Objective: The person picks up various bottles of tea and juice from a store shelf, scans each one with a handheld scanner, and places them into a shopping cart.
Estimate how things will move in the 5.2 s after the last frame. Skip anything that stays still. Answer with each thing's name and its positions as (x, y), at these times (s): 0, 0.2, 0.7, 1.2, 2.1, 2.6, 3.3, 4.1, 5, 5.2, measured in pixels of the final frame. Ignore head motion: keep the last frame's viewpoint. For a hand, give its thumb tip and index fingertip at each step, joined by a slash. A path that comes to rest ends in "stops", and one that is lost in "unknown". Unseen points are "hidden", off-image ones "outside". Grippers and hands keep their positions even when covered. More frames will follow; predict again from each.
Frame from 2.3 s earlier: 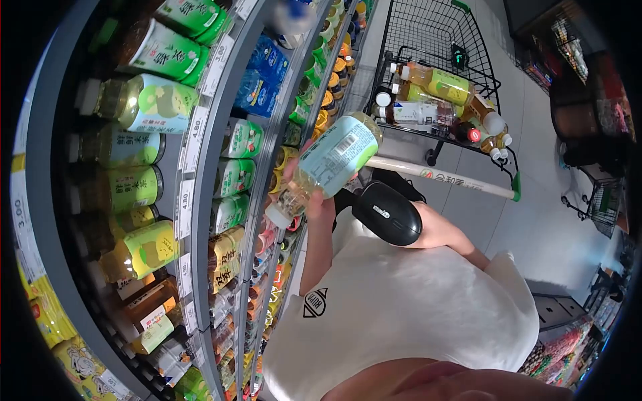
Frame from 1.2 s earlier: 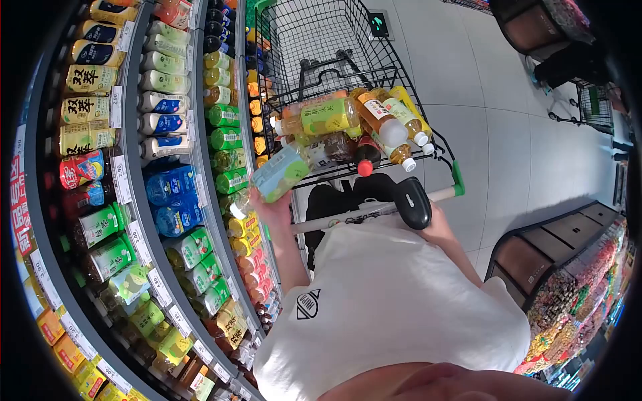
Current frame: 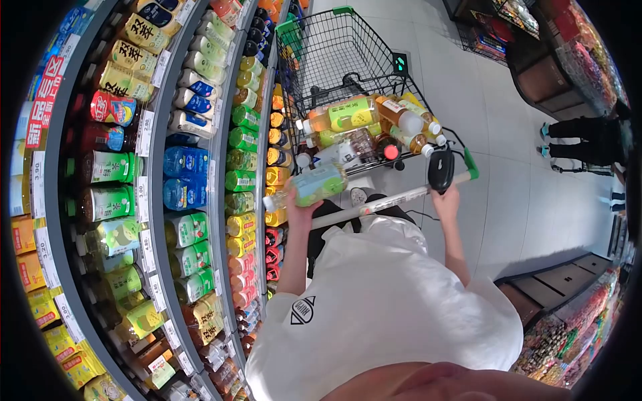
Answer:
tea bottle with pale blue label: (312, 186) (335, 187) (374, 176) (358, 160) (341, 91) (357, 108) (360, 113) hidden hidden hidden
black handheld barcode scanner: (441, 170) (455, 149) (473, 122) (476, 121) (427, 157) (432, 163) (435, 163) (432, 148) (382, 163) (385, 164)
black wire shopping cart with green trim: (351, 100) (358, 95) (366, 89) (371, 80) (363, 76) (365, 73) (367, 72) (356, 63) (355, 73) (351, 71)
left hand: (291, 189)/(292, 179) (317, 187)/(321, 175) (354, 173)/(358, 164) (342, 163)/(337, 149) (344, 92)/(345, 83) (363, 109)/(369, 99) (367, 123)/(373, 120) (341, 82)/(342, 75) (361, 210)/(370, 193) (347, 189)/(353, 183)
right hand: (434, 188)/(443, 179) (446, 168)/(454, 160) (467, 137)/(473, 131) (466, 135)/(474, 129) (418, 168)/(429, 157) (420, 166)/(438, 161) (424, 164)/(436, 159) (422, 154)/(431, 150) (382, 186)/(393, 172) (383, 186)/(394, 172)

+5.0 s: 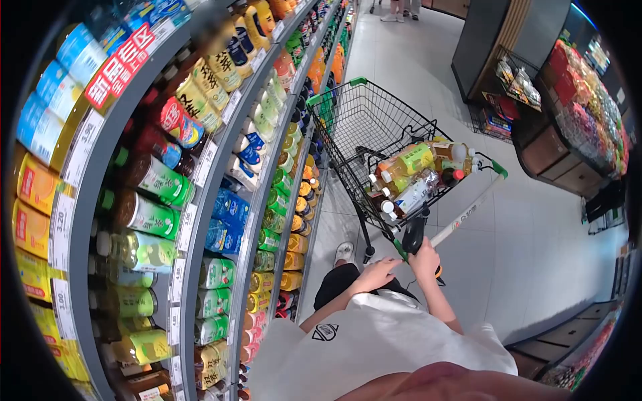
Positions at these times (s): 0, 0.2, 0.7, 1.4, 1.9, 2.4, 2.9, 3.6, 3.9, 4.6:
black handheld barcode scanner: (413, 235) (416, 236) (430, 241) (472, 239) (495, 223) (499, 215) (505, 217) (390, 235) (365, 231) (338, 228)
black wire shopping cart with green trim: (396, 155) (396, 154) (394, 163) (404, 168) (399, 176) (393, 179) (396, 180) (388, 177) stops
blue sports drink bottle: (223, 238) (223, 238) (223, 238) (223, 238) (223, 238) (223, 238) (223, 238) (223, 238) (224, 236) (226, 253)
left hand: (392, 275)/(400, 260) (380, 256)/(385, 251) (349, 185)/(357, 170) (376, 190)/(377, 183) (393, 208)/(390, 202) (399, 221)/(396, 214) (399, 229)/(396, 220) (249, 245)/(234, 245) (206, 222)/(194, 227) (221, 249)/(222, 252)
right hand: (412, 254)/(422, 242) (413, 254)/(423, 242) (427, 257)/(434, 244) (469, 253)/(475, 242) (496, 234)/(497, 224) (503, 224)/(503, 213) (502, 230)/(507, 221) (398, 256)/(394, 241) (376, 251)/(369, 236) (347, 245)/(340, 229)

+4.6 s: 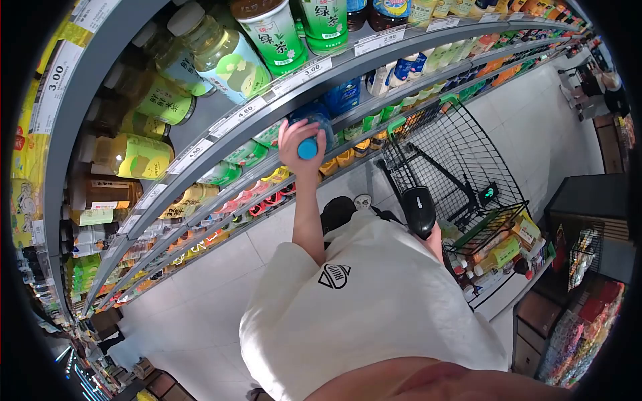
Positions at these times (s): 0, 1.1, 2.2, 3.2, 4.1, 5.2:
black handheld barcode scanner: (418, 212) (427, 199) (495, 271) (474, 304) (503, 236) (304, 195)
blue sports drink bottle: (311, 132) (338, 165) (466, 184) (442, 220) (472, 206) hidden
left hand: (316, 129)/(312, 132) (281, 183)/(283, 190) (483, 182)/(478, 180) (445, 230)/(446, 226) (474, 239)/(482, 236) (248, 297)/(245, 287)
right hand: (410, 231)/(419, 213) (418, 236)/(420, 193) (476, 275)/(488, 267) (466, 303)/(472, 300) (490, 247)/(496, 236) (316, 222)/(304, 185)

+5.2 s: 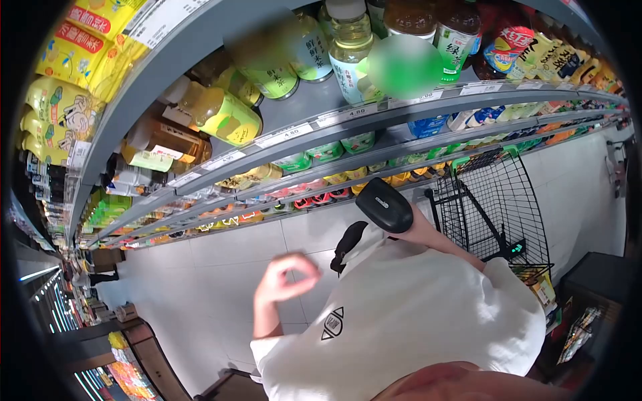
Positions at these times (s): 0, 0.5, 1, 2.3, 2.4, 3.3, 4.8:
black handheld barcode scanner: (384, 206) (398, 198) hidden (403, 198) (394, 204) (396, 205) (480, 250)
green tea bottle with green cap: (358, 142) (358, 142) (358, 142) (358, 142) (358, 142) (358, 141) (464, 198)
left hand: (316, 287)/(317, 277) outside unknown

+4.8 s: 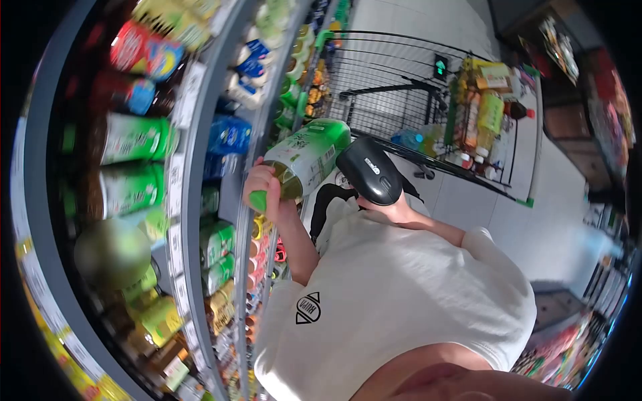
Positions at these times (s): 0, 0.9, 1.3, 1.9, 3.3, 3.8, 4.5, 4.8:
black handheld barcode scanner: (370, 171) (483, 164) (480, 155) (439, 123) (301, 238) (294, 261) stops
green tea bottle with green cap: (303, 160) (394, 123) (389, 131) stops
left hand: (277, 180)/(271, 189) (411, 122)/(405, 119) (406, 134)/(401, 127) (381, 126)/(378, 123) (338, 254)/(338, 251) (332, 259)/(332, 255) (326, 251)/(327, 248) (326, 245)/(326, 242)
right hand: (358, 206)/(359, 180) (461, 167)/(466, 161) (458, 159)/(464, 153) (433, 141)/(436, 122) (322, 249)/(303, 233) (312, 268)/(297, 255) stops

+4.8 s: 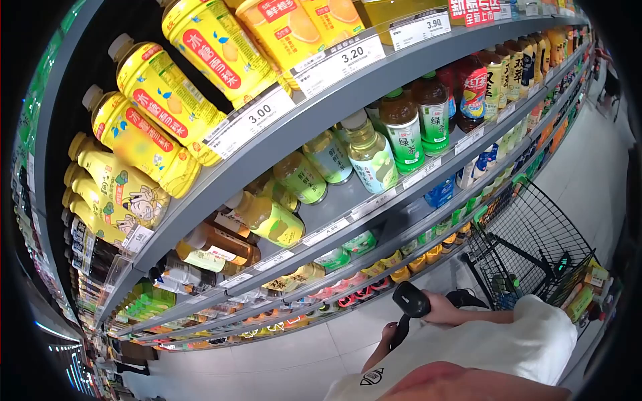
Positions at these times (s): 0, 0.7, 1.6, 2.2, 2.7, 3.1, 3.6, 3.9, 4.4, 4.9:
black handheld barcode scanner: (411, 299) (419, 301) (547, 253) (606, 222) (588, 199) (575, 195) (558, 191) (553, 184) (559, 181) (564, 186)
black wire shopping cart with green trim: (534, 261) (534, 261) (575, 246) (588, 239) (590, 227) (588, 221) (581, 214) (578, 201) (581, 198) (589, 188)
blue sports drink bottle: (507, 300) (507, 300) (525, 295) (535, 283) (544, 273) (550, 264) (550, 255) (552, 246) (559, 237) (570, 221)
green tea bottle with green cap: (505, 283) (505, 283) (521, 278) (531, 266) (539, 255) (546, 247) (544, 238) (546, 230) (552, 221) (564, 207)
left hand: (397, 324)/(398, 322) (401, 327)/(402, 327) (529, 271)/(534, 265) (544, 271)/(538, 273) (546, 258)/(542, 260) (547, 258)/(544, 258) (540, 246)/(538, 246) (540, 239)/(539, 238) (545, 231)/(544, 231) (553, 215)/(553, 215)
right hand: (419, 316)/(420, 300) (425, 316)/(426, 300) (541, 267)/(550, 248) (602, 242)/(598, 225) (581, 218)/(582, 199) (574, 214)/(573, 192) (561, 210)/(558, 186) (556, 198)/(552, 179) (561, 196)/(558, 179) (565, 200)/(563, 183)

